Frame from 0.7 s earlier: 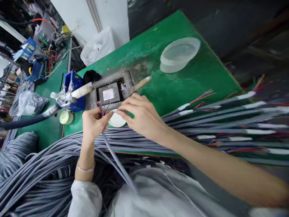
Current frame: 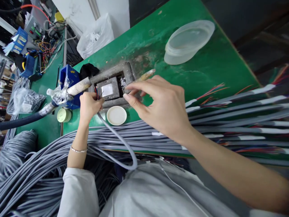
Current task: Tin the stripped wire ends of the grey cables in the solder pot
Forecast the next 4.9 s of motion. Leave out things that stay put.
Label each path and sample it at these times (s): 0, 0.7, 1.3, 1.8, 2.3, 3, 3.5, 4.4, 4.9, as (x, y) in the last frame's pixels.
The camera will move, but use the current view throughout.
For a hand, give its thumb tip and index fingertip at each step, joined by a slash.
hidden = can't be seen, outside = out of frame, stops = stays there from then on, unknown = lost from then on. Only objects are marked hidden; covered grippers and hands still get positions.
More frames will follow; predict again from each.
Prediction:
grey cable with stripped wire ends: (120, 138) (126, 122) (112, 154) (125, 135) (127, 126) (113, 164) (122, 165) (93, 161) (103, 132)
left hand: (102, 100)/(101, 105) (104, 92)/(105, 94) (111, 111)/(106, 116) (104, 95)/(104, 102) (105, 92)/(105, 97) (106, 113)/(104, 118) (117, 117)/(116, 126) (106, 107)/(105, 115) (106, 94)/(105, 98)
right hand: (126, 95)/(125, 93) (128, 94)/(127, 90) (128, 94)/(128, 91) (129, 93)/(128, 90) (131, 92)/(127, 89) (116, 109)/(113, 110) (117, 108)/(118, 113) (131, 91)/(127, 99) (140, 83)/(134, 91)

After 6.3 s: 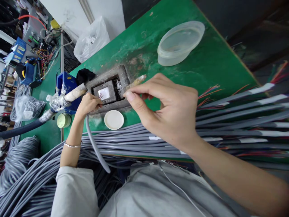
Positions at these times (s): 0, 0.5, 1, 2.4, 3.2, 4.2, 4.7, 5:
grey cable with stripped wire ends: (94, 145) (100, 138) (106, 178) (126, 184) (125, 181) (123, 185) (118, 186) (121, 189)
left hand: (102, 103)/(101, 109) (103, 99)/(102, 104) (108, 116)/(109, 124) (110, 126)/(115, 130) (102, 127)/(105, 137) (103, 131)/(107, 139) (100, 131)/(103, 140) (109, 132)/(108, 143)
right hand: (130, 94)/(125, 102) (132, 91)/(126, 99) (113, 111)/(109, 108) (108, 121)/(108, 125) (106, 120)/(110, 126) (110, 115)/(113, 123) (110, 120)/(113, 126) (106, 124)/(107, 126)

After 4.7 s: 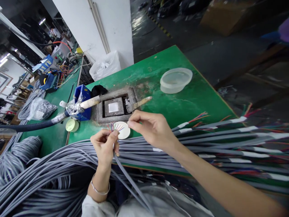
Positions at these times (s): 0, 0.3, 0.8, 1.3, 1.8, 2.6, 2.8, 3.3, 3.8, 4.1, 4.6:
grey cable with stripped wire ends: (129, 177) (132, 180) (133, 177) (133, 180) (132, 177) (130, 175) (129, 175) (130, 176) (128, 177) (128, 177) (116, 176)
left hand: (117, 129)/(116, 140) (124, 132)/(120, 142) (123, 130)/(120, 140) (127, 131)/(121, 143) (118, 130)/(119, 139) (116, 130)/(115, 140) (117, 129)/(115, 140) (118, 129)/(116, 143) (116, 129)/(114, 138) (115, 129)/(113, 139) (113, 126)/(108, 134)
right hand: (126, 122)/(127, 128) (122, 125)/(121, 128) (124, 125)/(124, 129) (129, 118)/(126, 123) (123, 124)/(123, 129) (122, 124)/(122, 128) (124, 121)/(124, 126) (123, 123)/(122, 128) (127, 119)/(127, 126) (122, 125)/(122, 129) (132, 116)/(132, 121)

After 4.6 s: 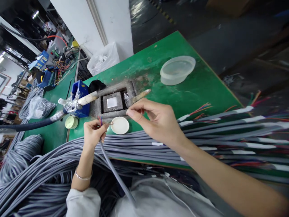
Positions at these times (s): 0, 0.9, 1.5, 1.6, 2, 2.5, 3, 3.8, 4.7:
grey cable with stripped wire ends: (114, 171) (117, 162) (118, 144) (120, 140) (127, 134) (130, 133) (121, 145) (137, 156) (132, 166)
left hand: (111, 122)/(106, 131) (116, 123)/(111, 128) (109, 105)/(106, 109) (110, 103)/(107, 107) (113, 101)/(112, 103) (113, 101)/(114, 102) (118, 103)/(113, 111) (120, 115)/(117, 115) (124, 121)/(126, 127)
right hand: (128, 111)/(129, 116) (131, 110)/(130, 115) (138, 100)/(139, 107) (139, 98)/(140, 106) (143, 97)/(145, 103) (144, 97)/(144, 104) (141, 98)/(142, 104) (124, 114)/(123, 118) (124, 113)/(123, 117)

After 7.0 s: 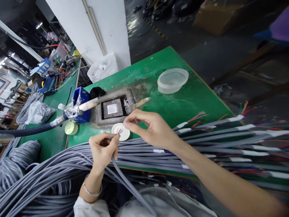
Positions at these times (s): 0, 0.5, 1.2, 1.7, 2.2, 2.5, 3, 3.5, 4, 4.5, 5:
grey cable with stripped wire ends: (126, 181) (131, 179) (131, 179) (130, 179) (127, 178) (125, 184) (123, 170) (122, 163) (131, 136) (133, 137) (123, 164)
left hand: (120, 134)/(119, 141) (124, 133)/(124, 140) (119, 131)/(121, 137) (121, 132)/(123, 140) (120, 131)/(120, 137) (119, 132)/(117, 139) (117, 131)/(116, 136) (112, 123)/(112, 128) (112, 108)/(113, 109) (114, 107)/(115, 109) (118, 118)/(117, 124)
right hand: (124, 123)/(124, 127) (123, 125)/(123, 130) (124, 125)/(122, 129) (124, 124)/(123, 129) (127, 120)/(128, 126) (132, 115)/(131, 122) (137, 111)/(137, 119) (140, 107)/(140, 116) (150, 99)/(145, 109) (154, 97)/(149, 107) (144, 105)/(143, 111)

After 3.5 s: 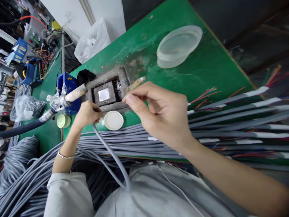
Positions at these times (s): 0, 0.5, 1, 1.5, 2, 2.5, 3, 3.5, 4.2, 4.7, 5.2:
grey cable with stripped wire ends: (114, 156) (124, 124) (126, 126) (110, 165) outside hidden hidden hidden hidden hidden hidden
grey cable with stripped wire ends: hidden hidden hidden hidden hidden (194, 196) (231, 213) outside outside outside (131, 216)
left hand: (101, 114)/(101, 119) (102, 95)/(103, 96) (103, 94)/(105, 96) (102, 112)/(103, 118) (165, 181)/(164, 178) (235, 213)/(251, 209) (195, 178)/(195, 179) outside (126, 178)/(132, 163) (111, 162)/(120, 155) (108, 149)/(115, 144)
right hand: (126, 96)/(127, 107) (138, 83)/(133, 97) (143, 80)/(137, 94) (131, 91)/(130, 100) (144, 87)/(139, 98) unknown

